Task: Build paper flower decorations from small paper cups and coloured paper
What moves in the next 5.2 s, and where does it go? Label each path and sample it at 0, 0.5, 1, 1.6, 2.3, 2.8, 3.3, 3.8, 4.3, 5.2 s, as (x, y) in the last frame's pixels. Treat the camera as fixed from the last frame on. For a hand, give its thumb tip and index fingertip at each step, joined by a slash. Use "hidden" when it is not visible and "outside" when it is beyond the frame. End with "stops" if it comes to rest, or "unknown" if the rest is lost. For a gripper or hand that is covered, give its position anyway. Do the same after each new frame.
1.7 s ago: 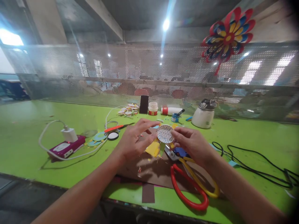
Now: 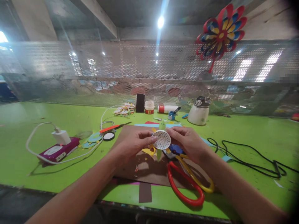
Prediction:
white patterned paper cup decoration with yellow and green tabs: (162, 139) (162, 140) (155, 131) (153, 130) (159, 136) (159, 134) (161, 128) (161, 128) (158, 131) (160, 135)
left hand: (159, 138)/(160, 142) (159, 139)/(160, 140) (152, 129)/(156, 129) (151, 128)/(154, 130) (156, 132)/(158, 134) (152, 134)/(157, 134) (157, 138)/(157, 132) (158, 135)/(155, 133) (158, 137)/(156, 135) (162, 141)/(162, 141)
right hand: (165, 130)/(161, 135) (165, 131)/(163, 134) (165, 130)/(162, 135) (161, 132)/(160, 135) (161, 136)/(168, 141) (162, 135)/(163, 137) (167, 129)/(165, 132) (166, 130)/(164, 134) (166, 128)/(168, 130) (161, 138)/(159, 131)

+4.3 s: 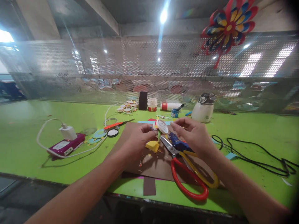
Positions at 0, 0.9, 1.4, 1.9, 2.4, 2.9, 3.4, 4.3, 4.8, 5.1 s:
left hand: (161, 133)/(160, 131) (166, 137)/(166, 137) (165, 137)/(164, 139) (167, 139)/(163, 140) (160, 133)/(161, 129) (160, 133)/(158, 128) (152, 125)/(158, 123) (158, 129)/(160, 129) (158, 127)/(159, 128) (157, 129)/(158, 130)
right hand: (170, 125)/(171, 127) (164, 134)/(163, 127) (164, 136)/(163, 129) (165, 136)/(163, 128) (175, 121)/(174, 120) (172, 124)/(167, 127) (171, 127)/(165, 127) (167, 131)/(164, 133) stops

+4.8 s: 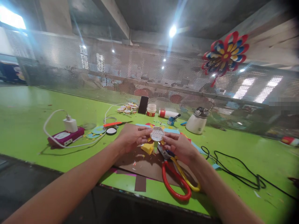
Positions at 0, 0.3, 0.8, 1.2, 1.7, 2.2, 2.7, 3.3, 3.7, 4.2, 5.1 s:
white patterned paper cup decoration with yellow and green tabs: (157, 134) (157, 133) (140, 120) (137, 120) (148, 122) (161, 136) (165, 145) (164, 145) (163, 145) (161, 141) (155, 135)
left hand: (156, 131)/(156, 132) (155, 133)/(155, 134) (139, 119)/(139, 122) (134, 119)/(134, 119) (145, 121)/(141, 121) (157, 133)/(154, 133) (163, 140)/(158, 141) (161, 141)/(158, 142) (161, 140)/(158, 141) (159, 137)/(156, 138) (154, 132)/(152, 133)
right hand: (162, 137)/(160, 137) (163, 136)/(160, 136) (169, 131)/(168, 134) (170, 131)/(168, 135) (168, 134)/(166, 139) (175, 125)/(170, 132) (172, 130)/(173, 135) (170, 131)/(172, 136) (170, 131)/(172, 135) (170, 127)/(169, 137) (174, 125)/(171, 135)

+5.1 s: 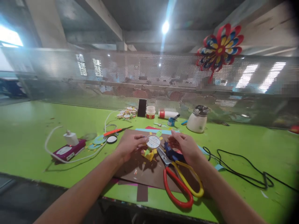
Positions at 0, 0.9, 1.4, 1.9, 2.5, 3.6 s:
white patterned paper cup decoration with yellow and green tabs: (153, 142) hidden hidden (126, 113) hidden hidden
right hand: (171, 131)/(169, 140) (164, 140)/(165, 148) (160, 147)/(159, 153) (159, 148)/(159, 155) (167, 138)/(165, 141) (207, 175)/(202, 174)

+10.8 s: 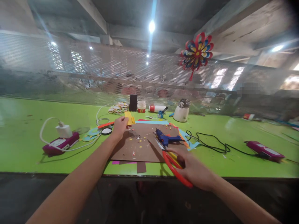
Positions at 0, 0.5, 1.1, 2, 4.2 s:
folded yellow paper: (129, 118) (131, 118) (131, 119) (144, 127) (147, 139)
large scissors with red and yellow handles: (167, 157) (167, 151) (157, 148) (156, 152) (156, 152)
left hand: (128, 119)/(131, 121) (131, 120)/(132, 122) (133, 123)/(133, 120) (147, 126)/(148, 130) (141, 140)/(146, 132)
right hand: (171, 167)/(164, 151) (172, 156)/(167, 146) (161, 152)/(158, 146) (146, 130)/(149, 134) (161, 105)/(162, 105)

